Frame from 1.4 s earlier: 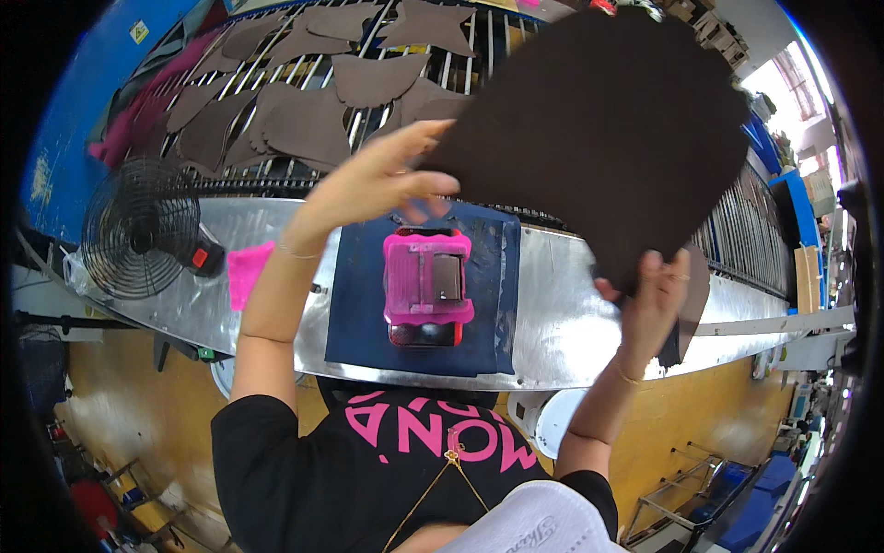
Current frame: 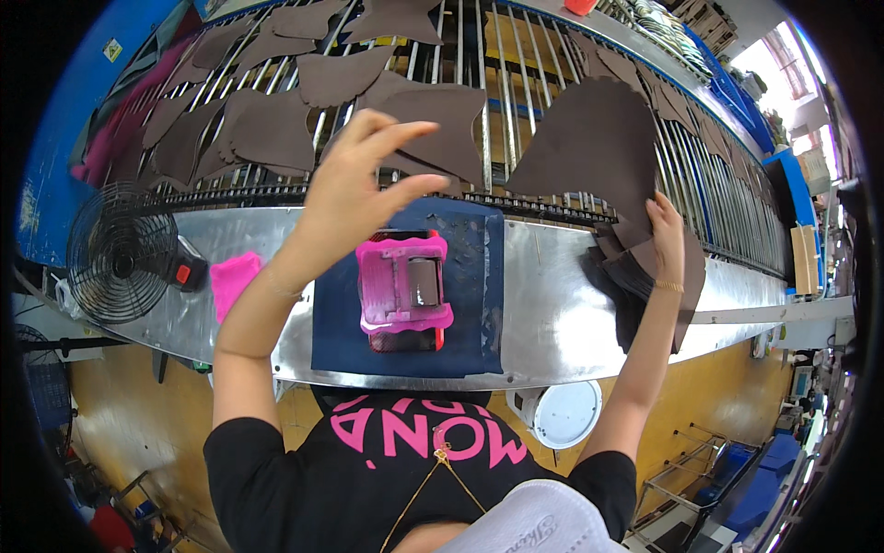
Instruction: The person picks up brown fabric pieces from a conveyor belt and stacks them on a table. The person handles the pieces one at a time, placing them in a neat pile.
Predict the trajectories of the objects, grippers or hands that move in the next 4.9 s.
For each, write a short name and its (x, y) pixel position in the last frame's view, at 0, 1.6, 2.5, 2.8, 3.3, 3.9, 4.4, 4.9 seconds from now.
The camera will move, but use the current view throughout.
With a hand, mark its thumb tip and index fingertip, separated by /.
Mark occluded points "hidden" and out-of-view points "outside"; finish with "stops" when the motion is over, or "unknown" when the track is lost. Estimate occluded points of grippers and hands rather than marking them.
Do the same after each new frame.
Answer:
brown fabric piece: (591, 145) (548, 180) stops
brown fabric piece: (688, 270) (674, 268) (350, 164) (409, 240) (600, 300) (537, 125) (493, 140) (493, 140)
left hand: (438, 193)/(431, 135) (344, 223)/(330, 176) (235, 233)/(241, 220) (292, 268)/(288, 266) (468, 284)/(460, 275) (309, 156)/(290, 127) (261, 205)/(247, 180) (313, 198)/(301, 163)
right hand: (647, 201)/(649, 190) (685, 322)/(698, 327) (445, 271)/(457, 253) (491, 282)/(495, 274) (620, 347)/(625, 343) (591, 158)/(596, 154) (594, 166)/(600, 174) (679, 312)/(684, 324)

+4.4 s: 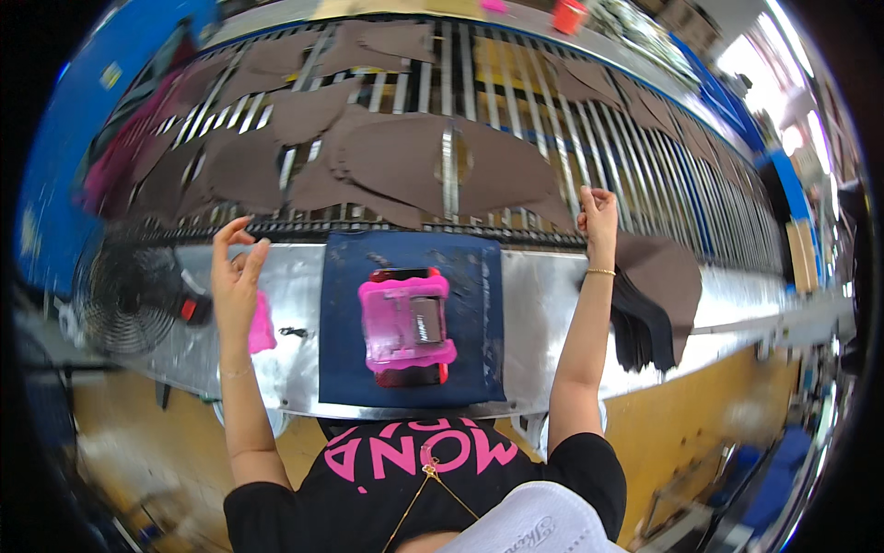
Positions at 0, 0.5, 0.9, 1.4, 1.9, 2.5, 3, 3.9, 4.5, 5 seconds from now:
brown fabric piece: (668, 279) (668, 279) (680, 284) (506, 134) (383, 216) (620, 308) (574, 163) (496, 151) stops
brown fabric piece: hidden hidden hidden (672, 277) (672, 277) (672, 277) (672, 277) (672, 277) (671, 283) (611, 169)
left hand: (262, 246)/(247, 221) (313, 240)/(300, 204) (317, 249)/(297, 211) (337, 220)/(327, 169) (246, 302)/(247, 295) (496, 289)/(492, 284) (596, 69)/(607, 14) (335, 187)/(322, 139) (355, 211)/(343, 154) (407, 235)/(398, 172)
right hand: (587, 188)/(594, 195) (679, 323)/(684, 335) (705, 318)/(712, 317) (563, 261)/(588, 242) (458, 304)/(462, 300) (628, 352)/(636, 347) (590, 230)/(601, 221) (656, 272)/(665, 279) (680, 326)/(695, 335) (674, 281)/(666, 271)

